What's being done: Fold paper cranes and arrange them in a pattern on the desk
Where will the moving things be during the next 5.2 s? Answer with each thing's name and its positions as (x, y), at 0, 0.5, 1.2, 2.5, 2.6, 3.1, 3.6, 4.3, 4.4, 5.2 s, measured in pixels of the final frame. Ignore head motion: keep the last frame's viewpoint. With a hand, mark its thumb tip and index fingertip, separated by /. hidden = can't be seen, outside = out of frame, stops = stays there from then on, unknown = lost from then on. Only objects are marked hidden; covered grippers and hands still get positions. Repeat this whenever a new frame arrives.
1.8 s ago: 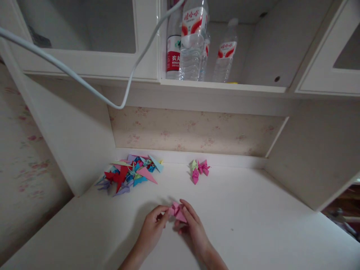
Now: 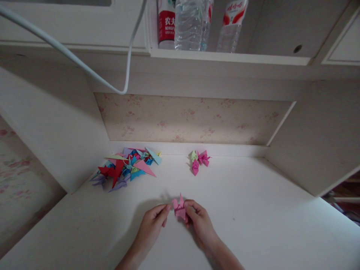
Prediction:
light pink paper crane: (179, 208) (178, 212) (165, 200) (201, 169) stops
left hand: (171, 206)/(172, 216) (174, 209)/(176, 217) (166, 201)/(165, 203) (204, 165)/(202, 166) (203, 165)/(201, 166) (200, 167)/(201, 165) unknown
right hand: (185, 203)/(182, 210) (183, 206)/(182, 212) (182, 209)/(182, 215) (175, 221)/(171, 221) (175, 221)/(171, 221) (176, 220)/(174, 225) (176, 219)/(175, 227) (173, 216)/(173, 225) (172, 217)/(172, 227) (165, 183)/(164, 184)

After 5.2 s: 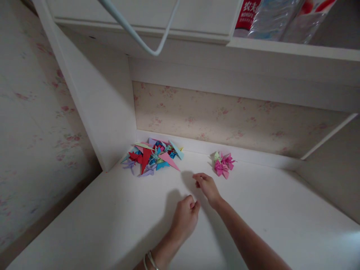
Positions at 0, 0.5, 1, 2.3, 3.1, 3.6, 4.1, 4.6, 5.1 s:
pink folded paper triangle: (169, 160) (172, 160) (200, 187) (207, 198) (209, 198) (211, 200) (209, 199) (201, 191) (229, 182)
left hand: (198, 203)/(193, 211) (199, 207)/(195, 213) (199, 196)/(200, 208) (200, 197)/(198, 202) (201, 198)/(201, 200) (203, 200)/(202, 201) (201, 199)/(200, 200) (194, 194)/(192, 198) (219, 183)/(220, 188)
right hand: (194, 178)/(191, 180) (178, 172)/(174, 168) (212, 202)/(206, 201) (225, 198)/(220, 207) (223, 198)/(221, 209) (225, 197)/(214, 210) (229, 196)/(219, 199) (219, 202)/(210, 205) (196, 239)/(196, 242)

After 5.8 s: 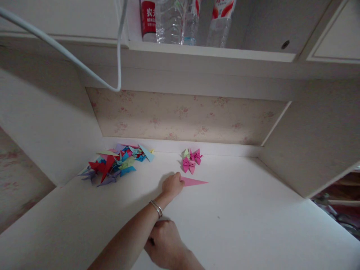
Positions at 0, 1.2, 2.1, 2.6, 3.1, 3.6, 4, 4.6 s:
left hand: (181, 182)/(180, 181) (154, 197)/(145, 206) (149, 199)/(137, 208) (145, 197)/(133, 205) (144, 194)/(132, 204) (148, 198)/(137, 209) (149, 199)/(138, 208) (151, 200)/(139, 210)
right hand: (147, 242)/(150, 245) (146, 238)/(141, 243) (145, 236)/(139, 242) (145, 236)/(139, 241) (145, 234)/(140, 240) (152, 214)/(148, 222) (149, 181)/(146, 184) (144, 164)/(146, 161)

